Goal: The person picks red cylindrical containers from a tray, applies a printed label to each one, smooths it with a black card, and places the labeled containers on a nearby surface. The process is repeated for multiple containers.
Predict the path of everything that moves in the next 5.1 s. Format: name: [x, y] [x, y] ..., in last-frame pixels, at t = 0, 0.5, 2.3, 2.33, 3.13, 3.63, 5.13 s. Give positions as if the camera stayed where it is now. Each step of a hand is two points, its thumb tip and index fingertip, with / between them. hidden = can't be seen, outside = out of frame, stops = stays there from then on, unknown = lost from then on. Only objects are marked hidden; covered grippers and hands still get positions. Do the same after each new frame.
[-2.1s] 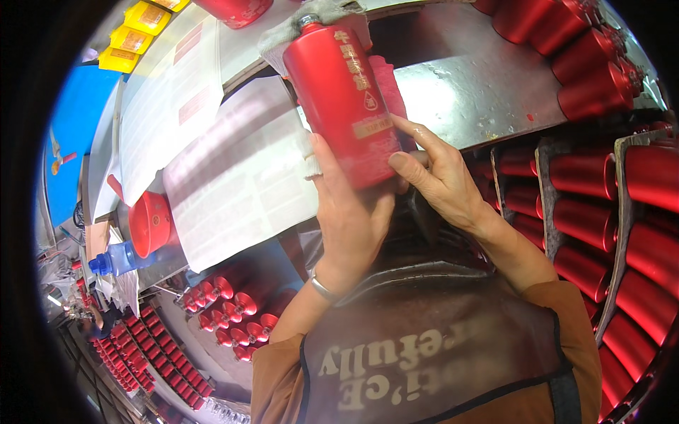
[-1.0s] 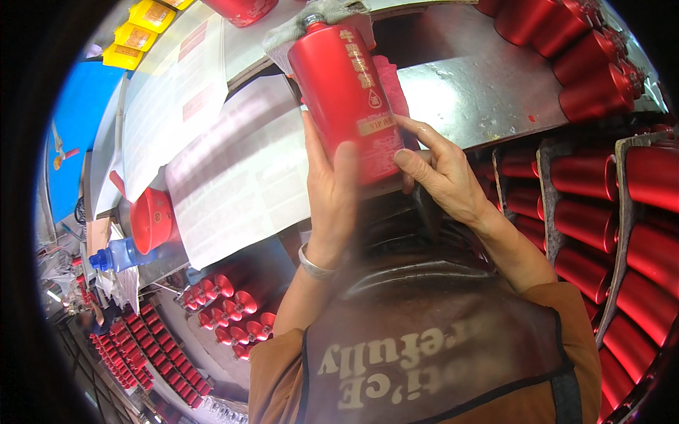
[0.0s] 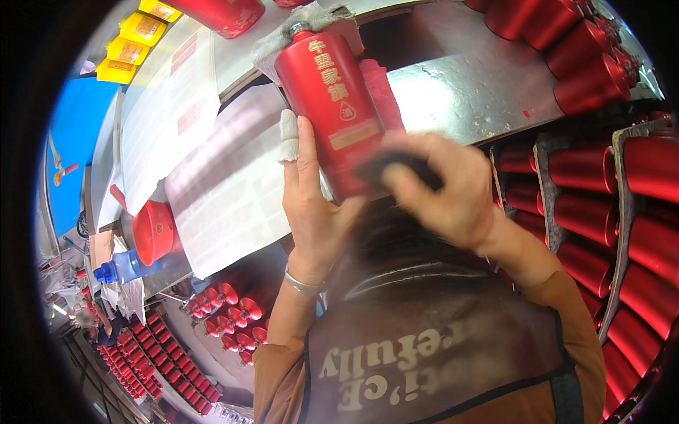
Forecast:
black card: [395, 167] [428, 141] [367, 179] [367, 178] [390, 211] [398, 152] [391, 153]
left hand: [368, 180]/[302, 115] [369, 186]/[300, 132] [338, 158]/[294, 111] [337, 158]/[295, 113] [364, 171]/[300, 117] [373, 186]/[284, 126] [364, 183]/[310, 120]
right hand: [391, 173]/[390, 145] [432, 129]/[433, 119] [405, 191]/[383, 182] [405, 195]/[384, 186] [411, 222]/[396, 210] [401, 165]/[392, 125] [409, 138]/[415, 111]

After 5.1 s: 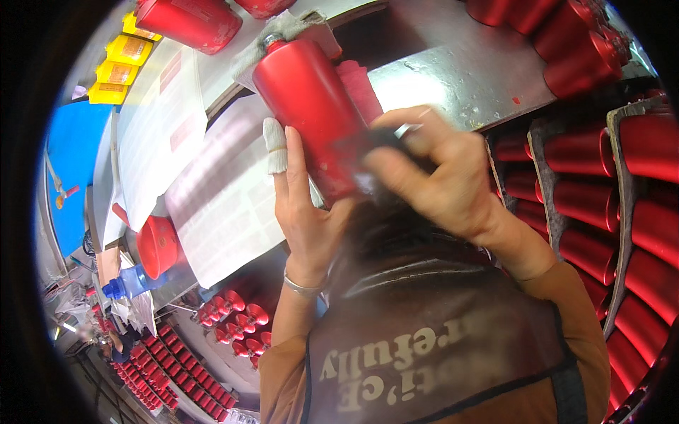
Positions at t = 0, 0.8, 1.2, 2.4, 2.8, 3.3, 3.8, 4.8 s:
black card: [371, 154] [384, 152] [378, 153] [393, 123] [393, 129] [367, 189] [410, 180] [339, 125]
left hand: [351, 185]/[290, 128] [354, 183]/[282, 141] [351, 182]/[300, 123] [342, 187]/[300, 148] [345, 189]/[274, 148] [336, 188]/[279, 147] [337, 186]/[289, 146] [342, 188]/[289, 144]
right hand: [388, 137]/[392, 109] [390, 151]/[393, 123] [402, 139]/[406, 119] [406, 141]/[396, 102] [399, 116]/[394, 95] [394, 214]/[384, 203] [401, 181]/[387, 161] [353, 117]/[324, 86]

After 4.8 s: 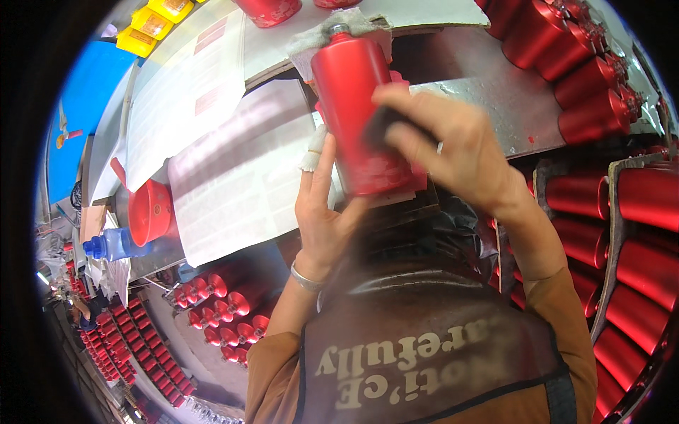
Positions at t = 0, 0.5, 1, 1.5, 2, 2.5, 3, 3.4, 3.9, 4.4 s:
black card: [390, 127] [468, 117] [463, 118] [459, 125] [421, 149] [415, 128] [416, 128] [420, 123] [411, 126] [422, 130]
clear label with small printed text: hidden hidden hidden [354, 61] [366, 95] [363, 97] [364, 96] [367, 96] [362, 94] [362, 101]
left hand: [366, 189]/[329, 134] [214, 112]/[185, 98] [245, 107]/[227, 90] [350, 103]/[367, 77] [337, 105]/[314, 85] [359, 114]/[315, 83] [363, 115]/[317, 81] [362, 107]/[319, 76] [369, 111]/[322, 74] [324, 97]/[315, 79]
right hand: [404, 124]/[386, 88] [473, 103]/[469, 83] [470, 105]/[465, 89] [471, 115]/[460, 95] [390, 81]/[380, 91] [364, 72]/[380, 68] [365, 72]/[381, 70] [366, 66]/[382, 68] [355, 75]/[379, 68] [376, 68]/[381, 74]

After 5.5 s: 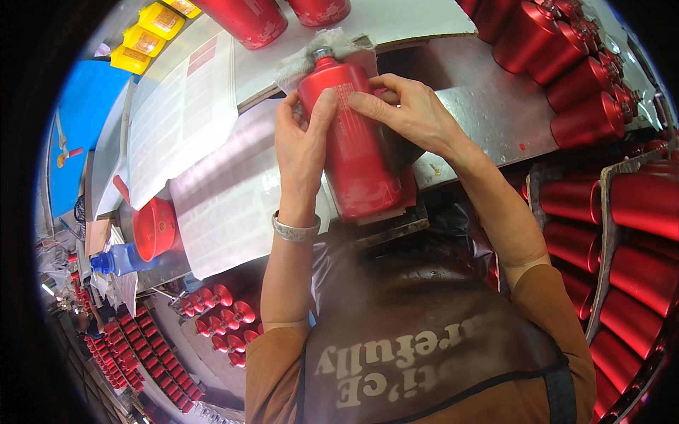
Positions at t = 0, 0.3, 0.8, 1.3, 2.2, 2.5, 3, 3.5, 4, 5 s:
red metal bottle: [351, 138] [351, 137] [349, 137] [349, 136] [347, 134] [350, 140] [350, 135] [350, 135] [350, 136] outside
black card: [401, 151] [405, 154] [405, 156] [412, 149] [361, 100] [320, 95] [363, 70] [333, 86] [383, 33] hidden
left hand: [329, 91]/[306, 91] [334, 115]/[306, 95] [351, 138]/[306, 98] [358, 141]/[306, 97] [363, 144]/[304, 99] [358, 144]/[305, 104] [274, 141]/[280, 128] [285, 125]/[305, 117] [325, 98]/[338, 98] [314, 142]/[299, 108]
right hand: [350, 102]/[370, 86] [355, 106]/[373, 87] [355, 113]/[371, 89] [367, 99]/[370, 93] [361, 88]/[335, 63] [338, 86]/[315, 74] [370, 88]/[360, 66] [346, 81]/[339, 63] [387, 30]/[374, 20] outside

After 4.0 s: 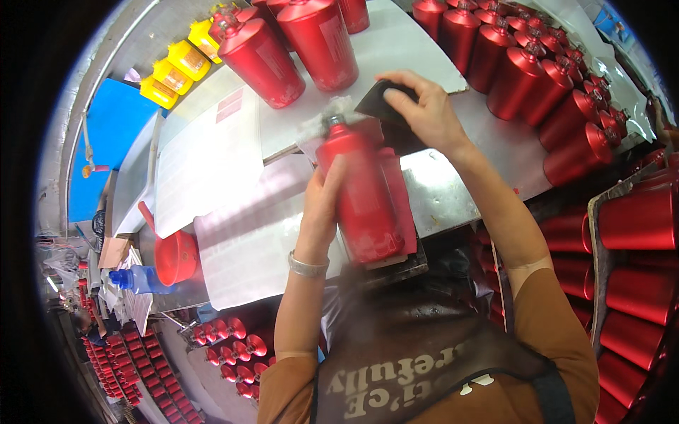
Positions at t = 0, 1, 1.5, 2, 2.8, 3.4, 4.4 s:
red metal bottle: [359, 193] [373, 12] [368, 17] stops
black card: [384, 102] hidden hidden hidden hidden hidden [434, 251]
red metal bottle: hidden hidden [520, 85] [529, 104] [361, 192] stops
left hand: [338, 159]/[349, 157] [329, 197]/[316, 166] [335, 200]/[331, 172] [356, 214]/[349, 176] [336, 196]/[318, 170] [362, 202]/[325, 176] [331, 274]/[323, 264]
right hand: [387, 99]/[376, 89] outside [505, 30]/[520, 31] [517, 83]/[532, 87] [391, 209]/[392, 176] [392, 207]/[391, 183] [416, 196]/[407, 186]

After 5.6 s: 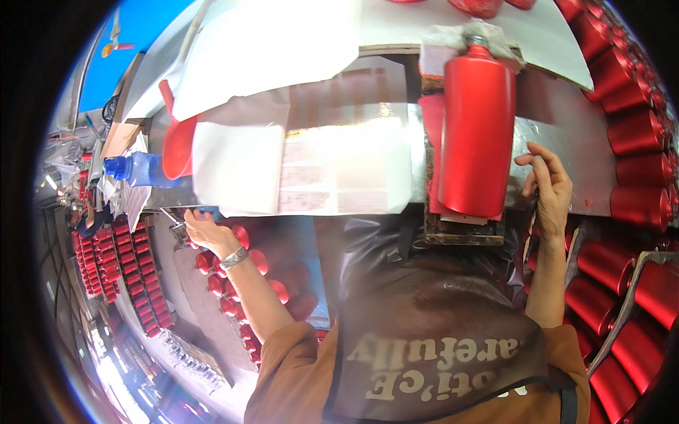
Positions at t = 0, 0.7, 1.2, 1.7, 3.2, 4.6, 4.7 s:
black card: [532, 209] [554, 212] [613, 131] hidden [574, 210] [522, 190] [517, 196]
translucent white cover sheet: [265, 164] [191, 158] [491, 40] hidden hidden hidden hidden
left hand: [185, 213]/[188, 206] [168, 170]/[178, 164] [330, 138]/[313, 101] [196, 130]/[195, 136] [363, 68]/[359, 59] [490, 140]/[500, 87] [486, 159]/[495, 99]
right hand: [536, 157]/[528, 144] [557, 158]/[545, 137] [600, 45]/[587, 31] unknown

